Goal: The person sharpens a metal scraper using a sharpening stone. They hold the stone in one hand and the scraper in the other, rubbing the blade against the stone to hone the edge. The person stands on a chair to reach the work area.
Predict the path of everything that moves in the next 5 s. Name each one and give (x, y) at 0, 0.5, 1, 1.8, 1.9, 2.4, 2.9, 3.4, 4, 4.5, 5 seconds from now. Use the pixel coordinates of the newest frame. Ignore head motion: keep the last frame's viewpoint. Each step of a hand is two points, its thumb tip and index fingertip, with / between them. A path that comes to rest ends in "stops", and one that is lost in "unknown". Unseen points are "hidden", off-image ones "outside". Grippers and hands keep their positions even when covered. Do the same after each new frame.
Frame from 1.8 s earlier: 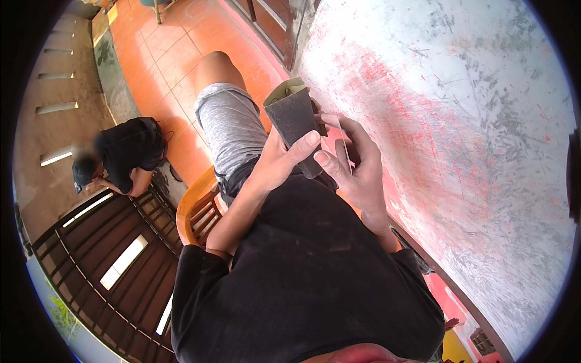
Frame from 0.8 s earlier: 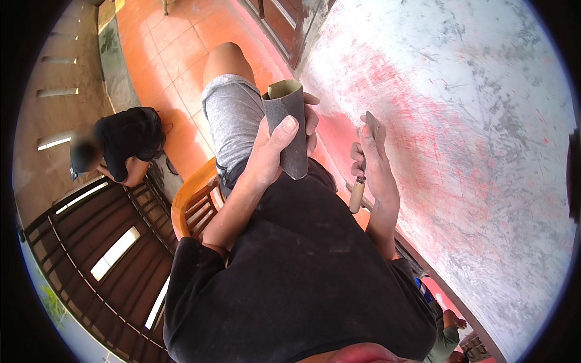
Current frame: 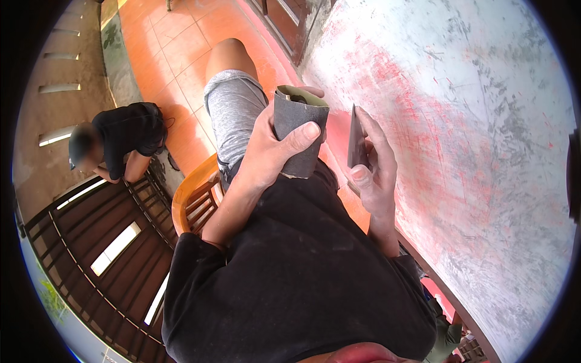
folded dark gray sandpaper: (299, 129) (295, 143) (291, 151) (293, 147) (294, 148) (299, 148) (308, 146) stops
metal scraper with wooden handle: (358, 148) (351, 136) (345, 145) (351, 147) (360, 137) (359, 142) (365, 141) (363, 140) (358, 141) (362, 136) (368, 130)
left hand: (314, 120)/(313, 99) (306, 130)/(311, 115) (303, 130)/(307, 121) (309, 126)/(312, 119) (312, 131)/(313, 123) (315, 131)/(319, 125) (321, 125)/(321, 118) (312, 119)/(320, 111) (317, 129)/(312, 115) (319, 133)/(311, 122) (323, 135)/(312, 123)
right hand: (346, 172)/(354, 110) (318, 156)/(350, 95) (312, 163)/(342, 105) (322, 157)/(352, 104) (325, 154)/(355, 99) (336, 153)/(361, 103) (336, 154)/(364, 103) (331, 158)/(357, 105) (331, 160)/(355, 102) (332, 158)/(358, 99) (334, 149)/(366, 93)

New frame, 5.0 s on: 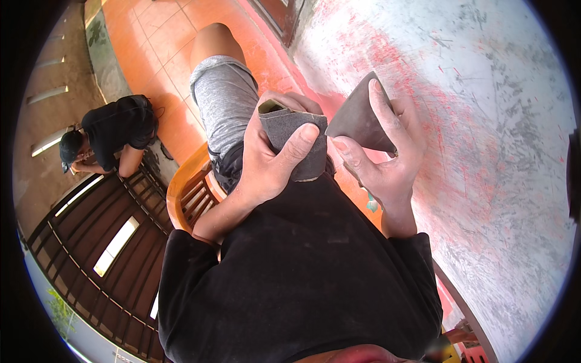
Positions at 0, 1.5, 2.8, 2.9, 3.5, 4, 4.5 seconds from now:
folded dark gray sandpaper: (296, 140) (300, 135) (303, 133) (301, 132) (299, 126) (297, 125) (295, 139)
metal scraper with wooden handle: (365, 123) (370, 122) (370, 123) (372, 121) (348, 161) (343, 144) (401, 131)
left hand: (314, 131)/(301, 116) (324, 128)/(305, 111) (324, 124)/(306, 111) (323, 123)/(306, 110) (323, 117)/(308, 104) (321, 116)/(304, 103) (317, 125)/(300, 113)
right hand: (327, 143)/(362, 83) (343, 141)/(369, 83) (334, 142)/(366, 85) (335, 136)/(375, 78) (322, 191)/(330, 127) (313, 170)/(331, 116) (450, 134)/(371, 105)

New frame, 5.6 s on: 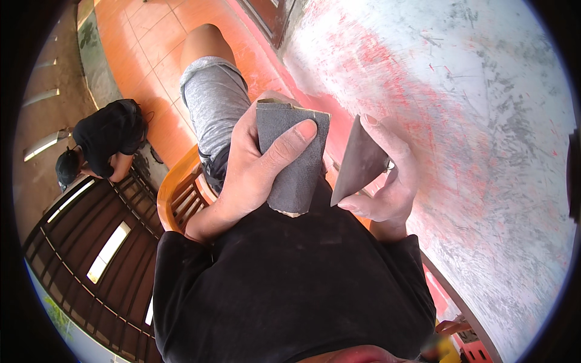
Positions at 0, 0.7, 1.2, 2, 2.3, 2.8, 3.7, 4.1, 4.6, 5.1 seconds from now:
folded dark gray sandpaper: (292, 156) (288, 158) (290, 157) (273, 164) (272, 159) (269, 165) (279, 160) (286, 164) (285, 164) (290, 172)
metal scraper with wooden handle: (364, 162) (349, 163) (358, 170) (326, 192) (324, 176) (330, 172) (337, 170) (345, 176) (345, 172) (353, 168)
left hand: (307, 125)/(301, 115) (309, 141)/(297, 121) (309, 150)/(303, 121) (277, 172)/(281, 113) (279, 155)/(283, 115) (288, 160)/(275, 129) (299, 150)/(282, 129) (305, 154)/(294, 132) (308, 152)/(297, 136) (307, 151)/(303, 136)
right hand: (326, 209)/(353, 118) (331, 188)/(320, 139) (338, 202)/(332, 143) (308, 226)/(309, 154) (301, 209)/(309, 139) (308, 204)/(317, 129) (317, 204)/(319, 133) (327, 204)/(322, 142) (333, 199)/(323, 140) (339, 199)/(329, 138)

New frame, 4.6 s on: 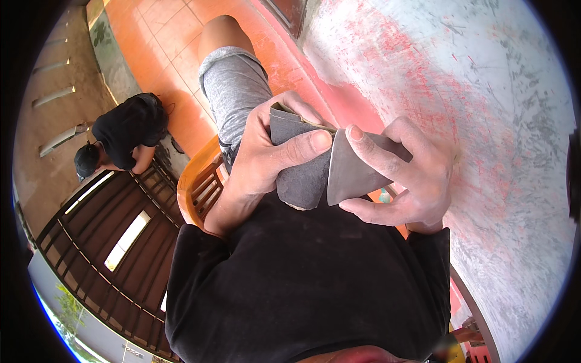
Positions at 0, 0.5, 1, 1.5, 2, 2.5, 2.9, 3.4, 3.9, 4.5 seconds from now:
folded dark gray sandpaper: (301, 156) (306, 164) (306, 157) (308, 161) (310, 165) (315, 173) (310, 165) (312, 160) (319, 160) (312, 148)
metal scraper with wooden handle: (365, 165) (373, 160) (374, 160) (375, 163) (378, 166) (388, 160) (377, 171) (377, 160) (384, 147) (374, 152)
left hand: (326, 144)/(315, 127) (324, 143)/(320, 126) (323, 141)/(316, 123) (326, 147)/(320, 129) (330, 145)/(323, 127) (335, 159)/(331, 138) (330, 149)/(324, 129) (335, 138)/(332, 123) (340, 132)/(338, 121) (334, 123)/(333, 109)
right hand: (353, 192)/(341, 131) (358, 192)/(348, 129) (362, 194)/(345, 131) (363, 194)/(347, 131) (370, 193)/(351, 140) (375, 190)/(360, 133) (365, 194)/(352, 135) (375, 183)/(357, 129) (368, 177)/(354, 120) (365, 180)/(349, 120)

